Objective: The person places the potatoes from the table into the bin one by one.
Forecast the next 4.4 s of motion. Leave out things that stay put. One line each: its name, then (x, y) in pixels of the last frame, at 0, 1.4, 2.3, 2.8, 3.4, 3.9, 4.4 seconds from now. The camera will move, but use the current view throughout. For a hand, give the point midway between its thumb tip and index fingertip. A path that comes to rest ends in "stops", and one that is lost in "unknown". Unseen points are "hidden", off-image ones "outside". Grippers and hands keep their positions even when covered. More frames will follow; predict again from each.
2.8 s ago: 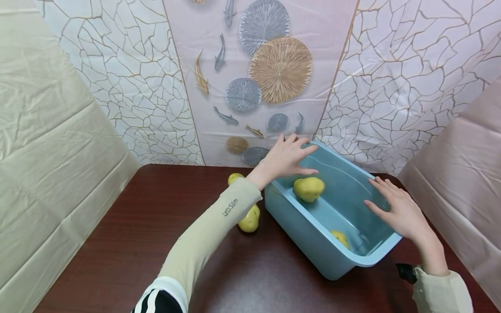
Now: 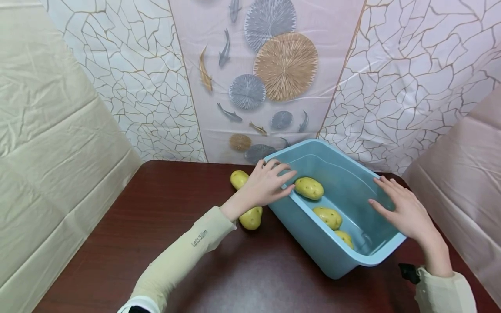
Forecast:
left hand: (300, 179) (287, 198) (273, 206) (268, 209) stops

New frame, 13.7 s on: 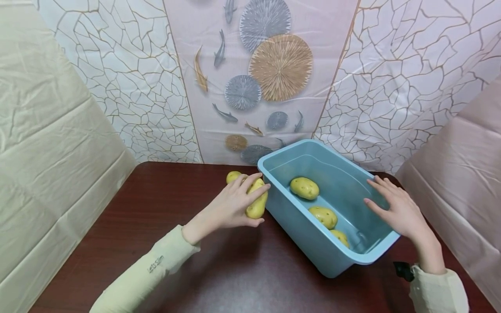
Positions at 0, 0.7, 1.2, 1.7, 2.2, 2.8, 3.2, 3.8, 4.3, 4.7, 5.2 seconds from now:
long yellow potato: (256, 198) (263, 190) (270, 185) (275, 180) (280, 177) (285, 174) (287, 175) (291, 173) (298, 170) (304, 167) (310, 165)
left hand: (271, 201) (277, 194) (284, 189) (290, 185) (294, 181) (299, 179) (301, 179) (305, 178) (312, 175) (317, 172) (323, 171)

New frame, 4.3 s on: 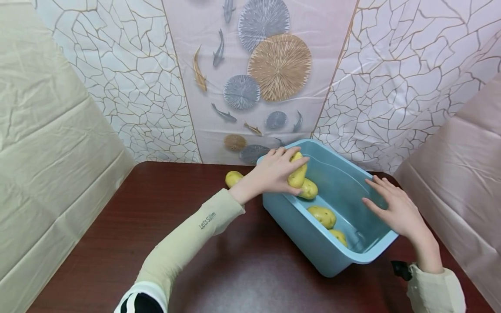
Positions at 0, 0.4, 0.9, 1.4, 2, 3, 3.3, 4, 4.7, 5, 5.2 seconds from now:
long yellow potato: (297, 170) (303, 166) (309, 165) (312, 163) (315, 162) (288, 190) stops
left hand: (311, 175) (315, 172) (322, 170) (325, 169) (328, 167) (334, 163) (330, 165) (318, 170) (304, 174) (301, 176) (298, 177)

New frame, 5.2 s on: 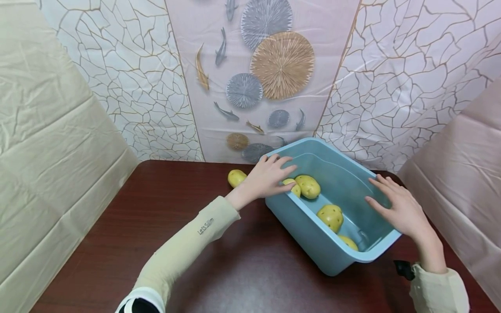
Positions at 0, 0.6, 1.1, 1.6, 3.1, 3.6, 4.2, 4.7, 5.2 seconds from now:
left hand: (301, 176) (294, 177) (285, 178) (273, 178) (256, 173) (256, 176) (256, 179) stops

